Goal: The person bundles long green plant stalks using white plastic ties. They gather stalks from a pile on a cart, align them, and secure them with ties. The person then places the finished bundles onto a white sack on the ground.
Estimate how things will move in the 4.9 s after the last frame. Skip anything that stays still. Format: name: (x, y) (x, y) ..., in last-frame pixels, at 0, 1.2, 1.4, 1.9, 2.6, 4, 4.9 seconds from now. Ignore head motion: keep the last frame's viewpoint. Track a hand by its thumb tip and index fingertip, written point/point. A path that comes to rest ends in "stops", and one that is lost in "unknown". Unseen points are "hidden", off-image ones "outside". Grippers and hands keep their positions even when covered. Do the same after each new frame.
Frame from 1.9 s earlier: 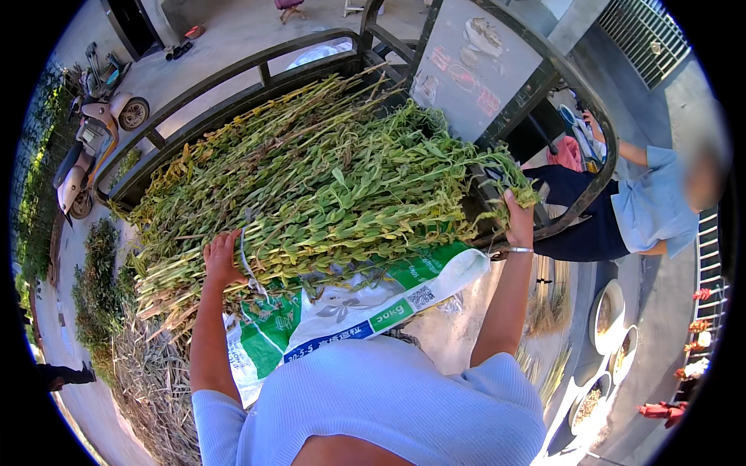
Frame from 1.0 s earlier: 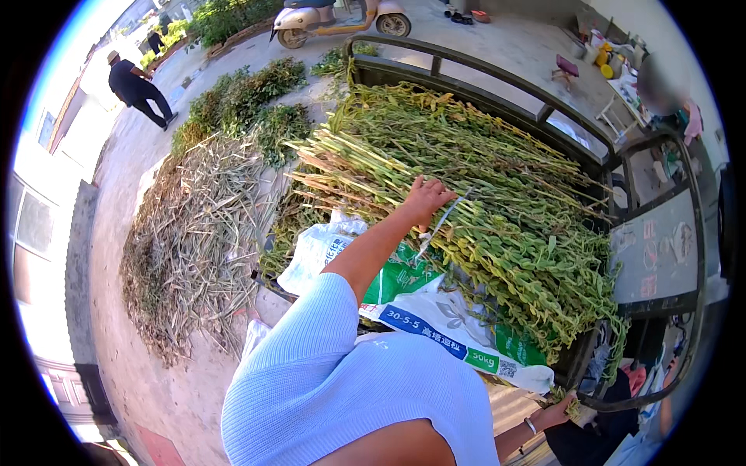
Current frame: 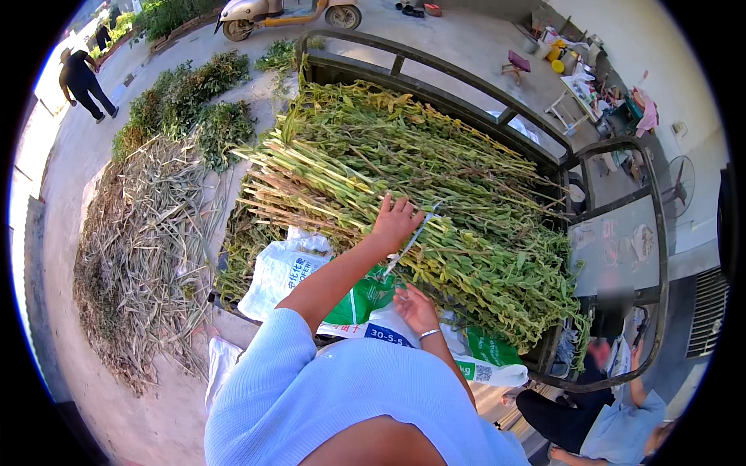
tied bundle of green stalks: (431, 233) (450, 253) (457, 248) (477, 225) (458, 217) (410, 269) (267, 225)
left hand: (397, 233)/(421, 212) (408, 284)/(424, 276) (415, 285)/(435, 272) (469, 250)/(464, 167) (406, 201)/(461, 184) (453, 338)/(461, 338) (315, 268)/(301, 283)
right hand: (410, 291)/(407, 285) (442, 267)/(425, 242) (463, 238)/(446, 213) (470, 221)/(451, 199) (479, 246)/(456, 220) (397, 206)/(385, 220) (298, 245)/(294, 247)

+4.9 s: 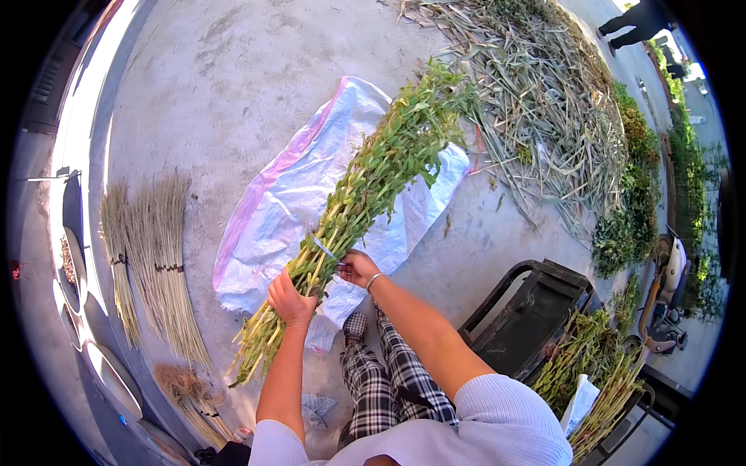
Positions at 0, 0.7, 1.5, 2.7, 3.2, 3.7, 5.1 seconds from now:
tied bundle of green stalks: (356, 204) (343, 218) (311, 295) stops
left hand: (311, 287)/(285, 270) (314, 322)/(297, 307) (387, 336)/(383, 336) outside outside unknown
right hand: (340, 256)/(336, 251) (380, 306)/(376, 299) outside unknown

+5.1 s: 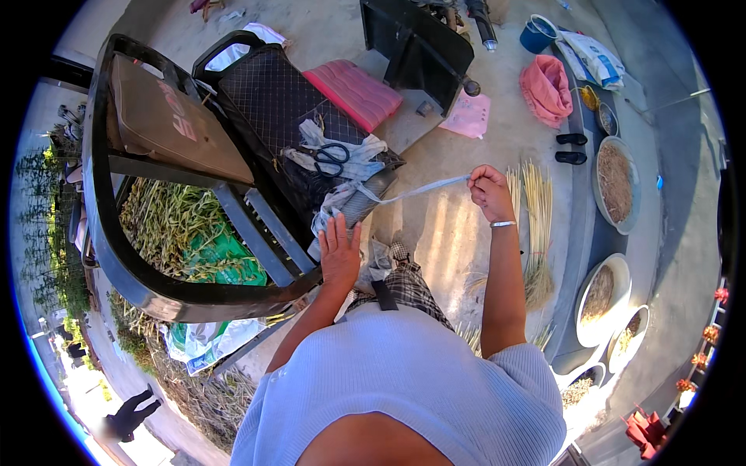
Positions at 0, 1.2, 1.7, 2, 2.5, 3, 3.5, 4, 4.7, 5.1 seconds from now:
white plastic tie strip: (420, 189) (542, 163) (361, 259) (330, 317) (347, 382) (354, 353) (357, 281) (367, 250) (368, 247) (285, 405)
white plastic tie strip: hidden hidden hidden hidden hidden hidden (345, 201) (367, 198) (481, 78) (327, 371)
left hand: (355, 249)/(358, 225) (370, 242)/(356, 211) (316, 307)/(329, 323) (306, 365)/(319, 372) (366, 412)/(375, 409) (358, 351)/(325, 339) (349, 271)/(354, 269) (348, 234)/(348, 215) (352, 239)/(342, 217) (252, 423)/(242, 374)
right hand: (476, 183)/(474, 177) (562, 161)/(557, 161) (429, 174)/(418, 176) (372, 228)/(370, 234) (309, 326)/(312, 327) (347, 346)/(345, 346) (362, 194)/(351, 195) (388, 199)/(383, 197) (506, 85)/(501, 81) (356, 356)/(333, 360)

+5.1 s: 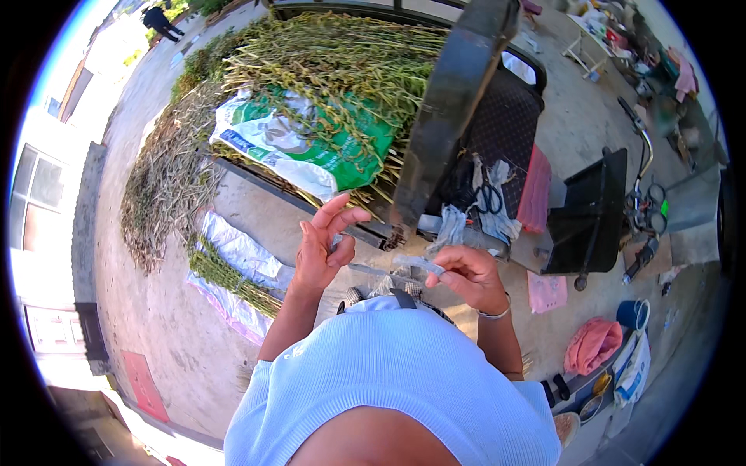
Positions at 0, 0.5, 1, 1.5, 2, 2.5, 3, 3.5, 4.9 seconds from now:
white plastic tie strip: (338, 245) (245, 278) (219, 245) (214, 175) (223, 148) (228, 148) (229, 143) (223, 117) (237, 106)
white plastic tie strip: (414, 264) (227, 261) (225, 241) (217, 168) (228, 145) (233, 139) (234, 134) (230, 110) (245, 99)
left hand: (297, 220)/(345, 196) (221, 261)/(236, 241) (219, 232)/(232, 224) (216, 168)/(225, 174) (223, 138)/(227, 143) (228, 152)/(230, 145) (230, 145)/(231, 143) (232, 110)/(236, 114) (233, 95)/(236, 106)
right hand: (442, 278)/(436, 264) (242, 261)/(238, 257) (220, 248)/(215, 241) (215, 156)/(218, 159) (229, 148)/(235, 147) (229, 135)/(229, 138) (229, 122)/(231, 122) (224, 109)/(226, 106) (251, 97)/(251, 101)

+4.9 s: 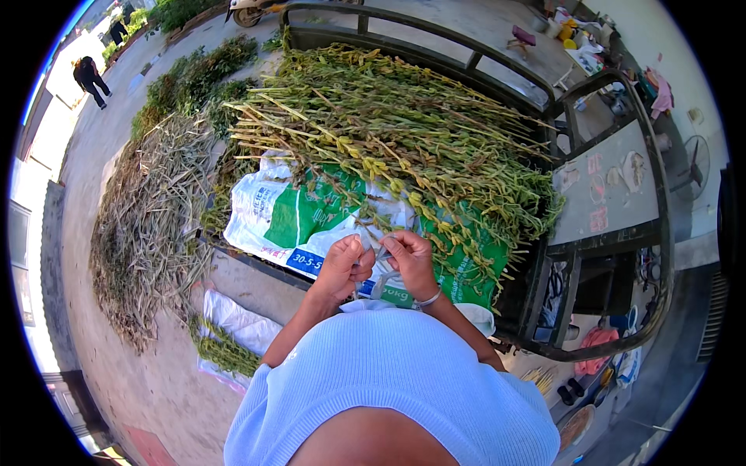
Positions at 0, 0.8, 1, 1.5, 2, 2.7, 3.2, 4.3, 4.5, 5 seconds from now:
white plastic tie strip: (361, 254) (362, 256) (363, 254) (370, 255) (356, 259) (367, 257) (362, 281) (318, 275) (323, 274) (311, 228)
white plastic tie strip: (378, 245) (376, 255) (375, 253) (380, 253) (383, 261) (387, 248) (388, 276) (377, 254) (370, 246) (372, 200)
left hand: (356, 238)/(361, 254) (369, 254)/(368, 256) (366, 254)/(362, 253) (377, 262)/(367, 255) (365, 252)/(360, 248) (374, 258)/(366, 257) (372, 288)/(365, 270) (311, 258)/(314, 273) (305, 255)/(312, 263) (309, 195)/(314, 205)
right hand: (385, 240)/(382, 244) (378, 253)/(377, 250) (382, 254)/(384, 253) (383, 256)/(383, 257) (377, 262)/(380, 260) (394, 244)/(391, 246) (386, 281)/(393, 272) (411, 226)/(404, 236) (395, 224)/(387, 231) (401, 196)/(401, 200)

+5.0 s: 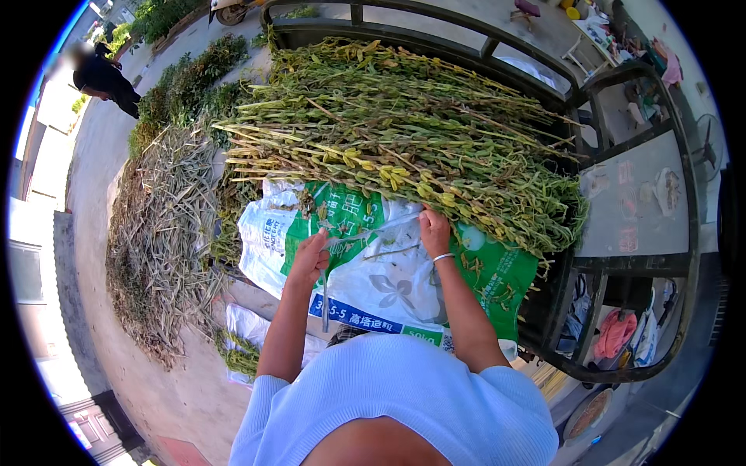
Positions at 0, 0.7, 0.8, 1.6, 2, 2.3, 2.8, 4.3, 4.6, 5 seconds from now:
white plastic tie strip: (328, 262) hidden hidden (378, 274) (375, 282) (374, 290) (377, 284) (365, 253) stops
white plastic tie strip: (390, 224) hidden hidden (409, 209) (393, 220) (396, 216) (397, 218) (388, 210) stops
loose bunch of green stalks: (390, 172) (395, 141) (395, 159) (382, 152) stops
single stalk with yellow pods: (379, 169) (398, 120) (394, 145) (390, 140) (390, 140) (390, 140) (390, 140) (390, 140) (380, 141) (386, 134)
left hand: (321, 229)/(328, 236) (351, 134)/(352, 148) (354, 152)/(353, 163) (380, 296)/(380, 301) (374, 328)/(368, 325) (363, 337)/(358, 334) (363, 333)/(360, 326) (372, 228)/(374, 220) (330, 195)/(332, 192) (312, 168)/(320, 169)
right hand: (421, 214)/(421, 217) (447, 168)/(447, 170) (443, 182)/(444, 179) (427, 176)/(433, 186) (422, 167)/(434, 161) (414, 171)/(427, 165) (419, 192)/(428, 179) (432, 203)/(432, 198) (413, 163)/(414, 148) (415, 172)/(417, 159)

